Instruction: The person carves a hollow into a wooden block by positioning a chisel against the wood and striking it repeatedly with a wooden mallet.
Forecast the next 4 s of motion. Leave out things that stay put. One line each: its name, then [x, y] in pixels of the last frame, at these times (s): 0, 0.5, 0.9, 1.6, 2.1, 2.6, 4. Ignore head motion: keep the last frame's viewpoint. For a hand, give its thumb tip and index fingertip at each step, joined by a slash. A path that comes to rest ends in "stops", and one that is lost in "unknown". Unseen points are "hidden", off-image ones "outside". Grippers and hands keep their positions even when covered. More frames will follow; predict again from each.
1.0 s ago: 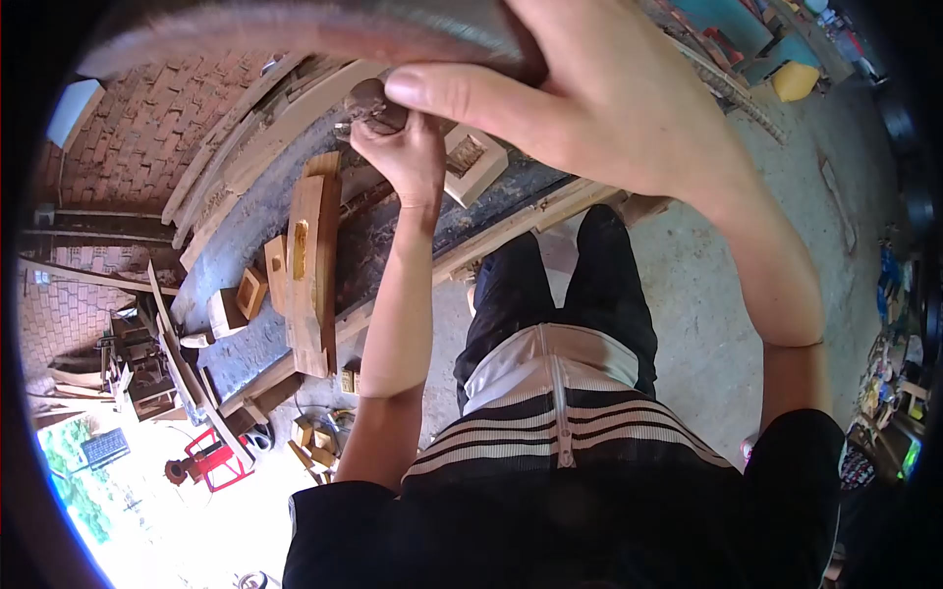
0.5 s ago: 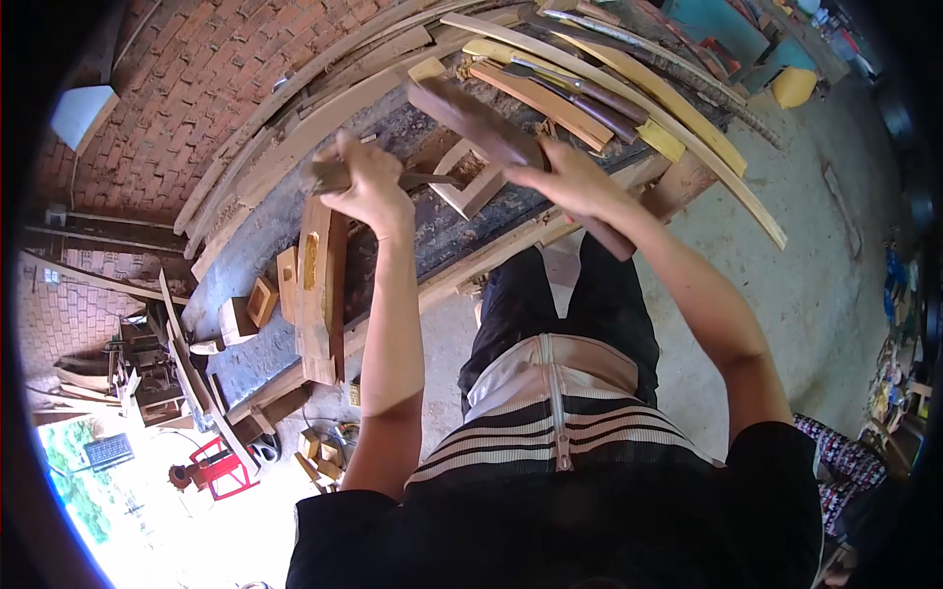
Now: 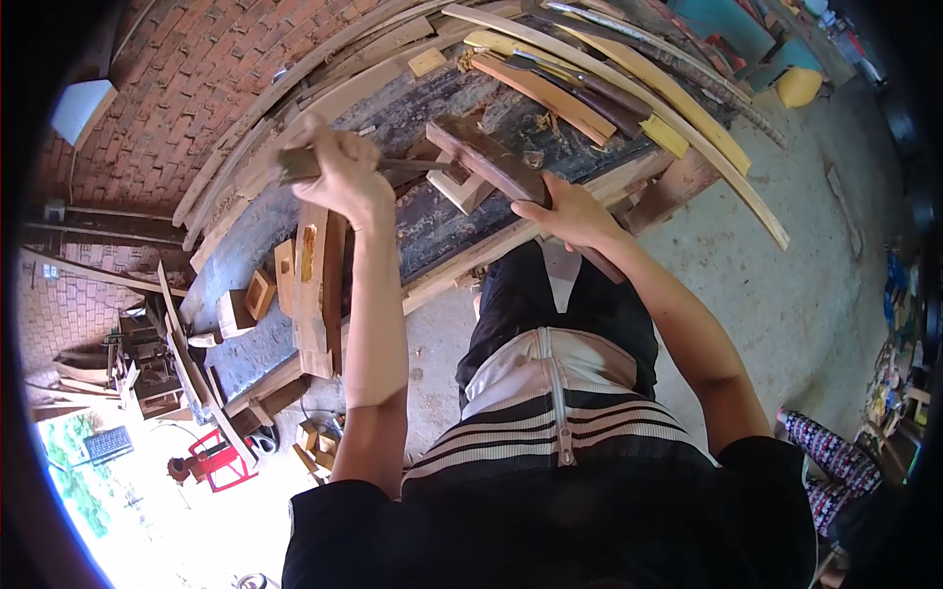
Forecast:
dark wooden mallet: [513, 177] [518, 175] [431, 92] [520, 144] [520, 184] [521, 185] [466, 90]
wooden-handled chisel: [342, 165] [368, 152] [397, 140] [368, 168] [363, 165] [368, 159] [389, 133]
left hand: [314, 120]/[328, 144] [367, 102]/[372, 119] [436, 108]/[407, 104] [375, 112]/[376, 131] [346, 115]/[352, 136] [363, 107]/[370, 131] [419, 101]/[417, 106]
right hand: [517, 209]/[540, 187] [514, 198]/[532, 183] [444, 135]/[475, 70] [512, 179]/[531, 166] [518, 209]/[531, 209] [520, 210]/[531, 212] [468, 145]/[498, 116]

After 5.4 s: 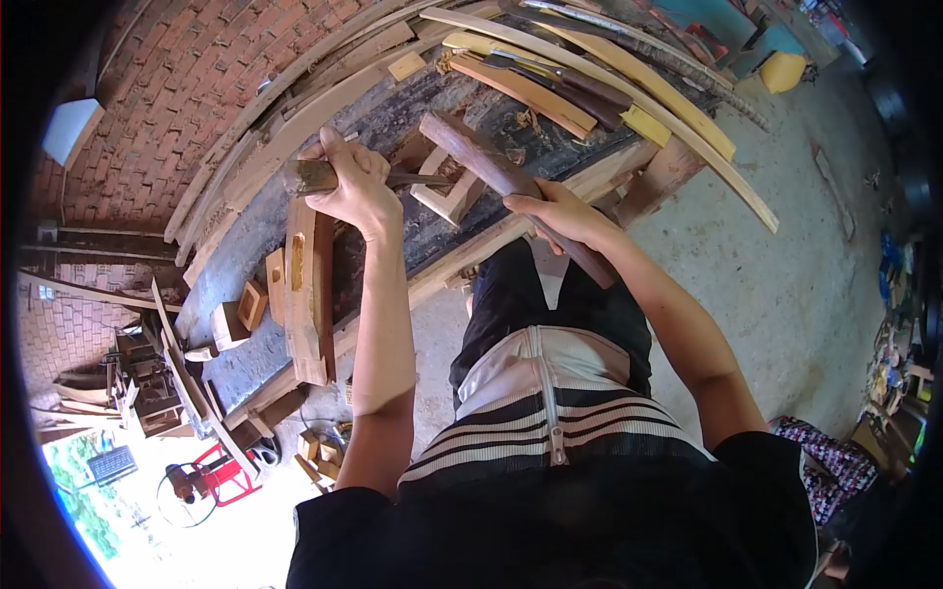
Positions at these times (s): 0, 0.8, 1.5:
dark wooden mallet: [507, 177] [419, 85] [471, 122]
wooden-handled chisel: [346, 177] [379, 140] [343, 177]
left hand: [327, 129]/[340, 153] [416, 111]/[387, 108] [329, 133]/[336, 155]
right hand: [504, 200]/[518, 207] [430, 159]/[460, 99] [466, 165]/[486, 144]

